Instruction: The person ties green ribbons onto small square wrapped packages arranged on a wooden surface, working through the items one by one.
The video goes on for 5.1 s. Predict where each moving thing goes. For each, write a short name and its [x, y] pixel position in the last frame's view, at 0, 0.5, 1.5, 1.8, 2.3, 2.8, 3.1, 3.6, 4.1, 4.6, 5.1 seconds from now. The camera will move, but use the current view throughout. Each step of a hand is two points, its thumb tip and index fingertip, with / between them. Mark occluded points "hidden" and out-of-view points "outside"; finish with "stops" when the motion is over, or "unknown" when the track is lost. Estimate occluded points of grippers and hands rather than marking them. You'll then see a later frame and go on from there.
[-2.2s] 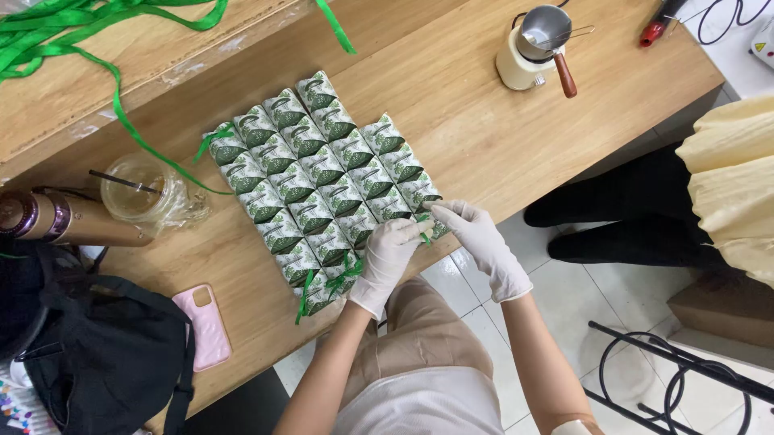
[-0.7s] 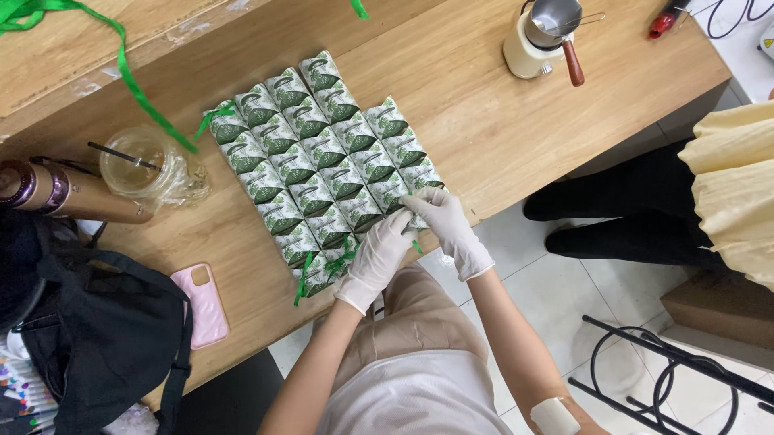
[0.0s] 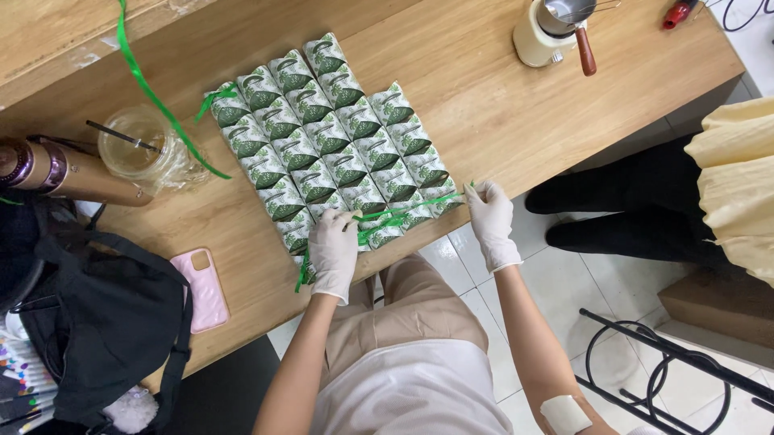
left hand: [355, 221]/[353, 217] [361, 210]/[343, 181] [396, 211]/[391, 211] [406, 201]/[404, 205] [414, 209]/[415, 200] [413, 208]/[401, 203] [411, 210]/[412, 206] [419, 215]/[416, 204] [425, 217]/[416, 209] [407, 223]/[414, 215] [413, 221]/[411, 214]
right hand: [466, 186]/[473, 196] [471, 182]/[498, 162] [429, 208]/[437, 209] [428, 209]/[431, 211] [430, 208]/[431, 212] [428, 208]/[430, 210] [428, 205]/[430, 208] [427, 203]/[429, 206] [421, 206]/[425, 205] [423, 209]/[421, 202] [414, 211]/[420, 213]

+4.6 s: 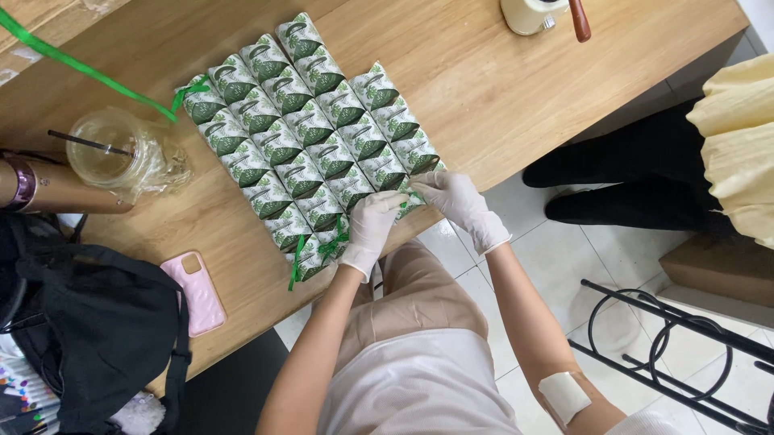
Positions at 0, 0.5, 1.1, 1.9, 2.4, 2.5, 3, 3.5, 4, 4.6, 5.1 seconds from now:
left hand: [400, 205]/[406, 196] [405, 203]/[403, 195] [398, 192]/[395, 190] [398, 192]/[398, 187] [398, 195]/[397, 185] [399, 197]/[399, 186] [396, 195]/[392, 185] [398, 188]/[394, 178] [398, 189]/[397, 178] [403, 192]/[402, 182] [397, 191]/[398, 187]
right hand: [415, 190]/[413, 182] [406, 192]/[412, 194] [405, 185]/[414, 190] [408, 193]/[415, 191] [404, 205]/[412, 191] [405, 206]/[413, 195] [406, 205]/[410, 196] [407, 197]/[411, 202] [411, 190]/[407, 194] [412, 190]/[414, 191] [414, 191]/[423, 195]

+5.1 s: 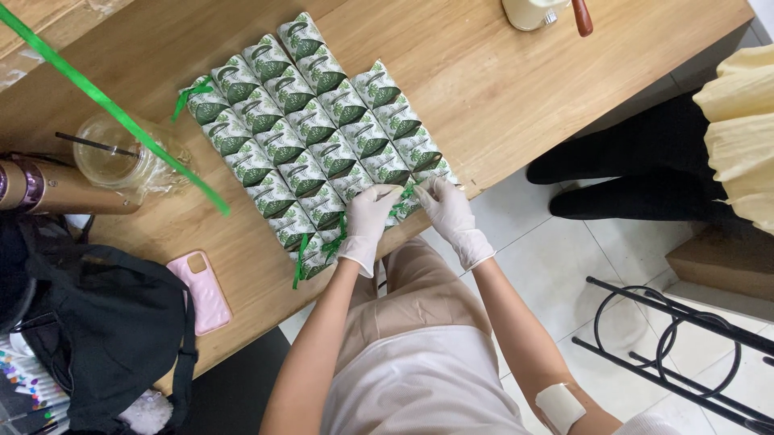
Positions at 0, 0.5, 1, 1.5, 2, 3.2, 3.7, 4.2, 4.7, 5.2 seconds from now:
green satin ribbon: [111, 109] [111, 109] [111, 109] [111, 109] outside [536, 174] [465, 184] [455, 173] [449, 170] [446, 166]
left hand: [398, 192]/[399, 188] [388, 192]/[387, 190] [361, 179]/[357, 170] [253, 169]/[270, 143] outside outside [400, 174]/[397, 164] stops
right hand: [415, 191]/[424, 196] [430, 192]/[440, 197] [452, 182]/[454, 190] [354, 128]/[354, 94] [128, 32]/[136, 29] [548, 152]/[537, 138] [471, 188]/[465, 183] [461, 184]/[458, 181] [463, 177]/[457, 171] [461, 175]/[457, 169]

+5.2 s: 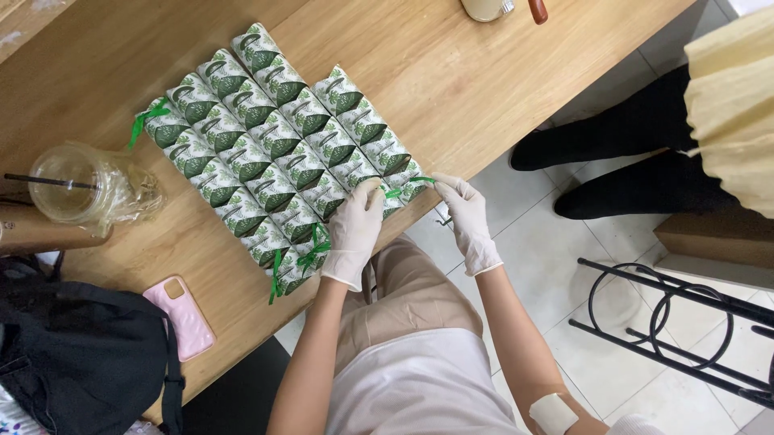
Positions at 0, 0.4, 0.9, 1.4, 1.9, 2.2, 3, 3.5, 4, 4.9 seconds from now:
green satin ribbon: [422, 180] [420, 184] [423, 183] [414, 183] [417, 179] [419, 184] [416, 178] [404, 180] [410, 177] [421, 171]
green and white leaf-print package: [406, 180] [406, 180] [406, 180] [406, 180] [406, 180] [406, 180] [406, 180] [416, 183] [418, 186] [419, 194]
left hand: [380, 192]/[377, 182] [384, 186]/[382, 175] [390, 180]/[386, 170] [394, 172]/[403, 165] [406, 175]/[408, 175] [402, 172]/[403, 173] [354, 163]/[357, 167] [352, 154]/[363, 161] [397, 146]/[396, 135] [429, 184]/[428, 183]
right hand: [438, 187]/[433, 180] [434, 193]/[429, 186] [432, 189]/[432, 184] [424, 192]/[425, 188] [417, 193]/[418, 189] [426, 193]/[426, 188] [453, 204]/[460, 218] [447, 173]/[444, 178] [434, 170]/[435, 145] [432, 174]/[427, 159]

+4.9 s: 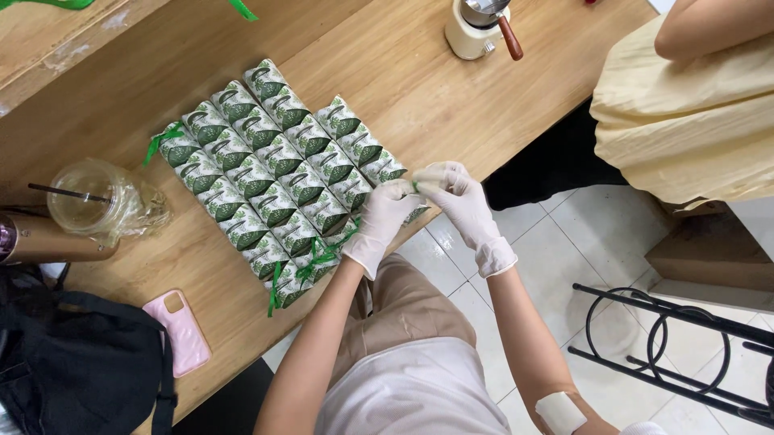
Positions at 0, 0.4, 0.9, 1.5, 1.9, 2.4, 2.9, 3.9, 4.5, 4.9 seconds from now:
green satin ribbon: [415, 186] [410, 188] [401, 190] [421, 199] [406, 204] [388, 207] [420, 209] [426, 214] [420, 202] [422, 215]
left hand: [422, 197]/[422, 197] [419, 194]/[422, 189] [412, 196]/[416, 193] [420, 221]/[424, 212] [364, 212]/[364, 208] [355, 206]/[353, 210] [408, 214]/[402, 205] [423, 205]/[430, 202] [423, 207]/[412, 198] [418, 209]/[417, 202]
right hand: [423, 186]/[420, 174] [427, 172]/[423, 177] [438, 191]/[431, 191] [428, 181]/[427, 184] [469, 173]/[465, 174] [473, 179]/[470, 181] [428, 217]/[438, 205] [433, 207]/[430, 203] [429, 208]/[427, 198] [428, 207]/[425, 205]

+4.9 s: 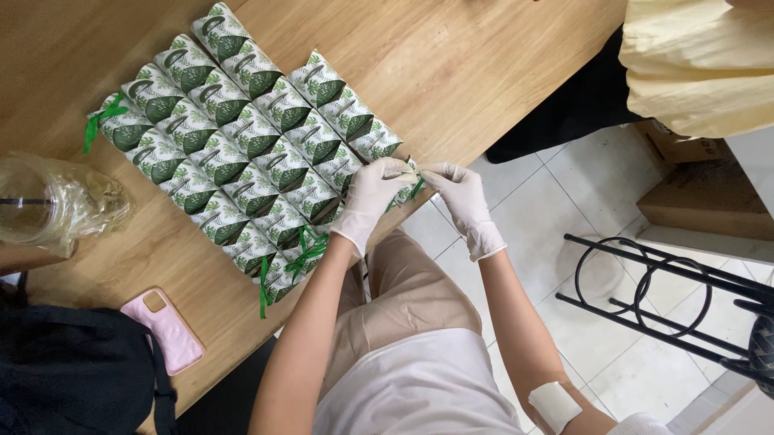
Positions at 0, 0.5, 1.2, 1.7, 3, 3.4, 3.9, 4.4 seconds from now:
green satin ribbon: [416, 184] [407, 182] [406, 191] [399, 176] [405, 180] stops
left hand: [412, 178]/[410, 168] [417, 187]/[415, 175] [407, 195]/[408, 188] [403, 177]/[398, 174] stops
right hand: [423, 175]/[420, 171] [416, 175]/[413, 167] [411, 179]/[411, 182] [412, 169]/[416, 176] [411, 180]/[414, 181] [412, 188]/[422, 186] [408, 194]/[410, 168] [410, 185]/[413, 177]

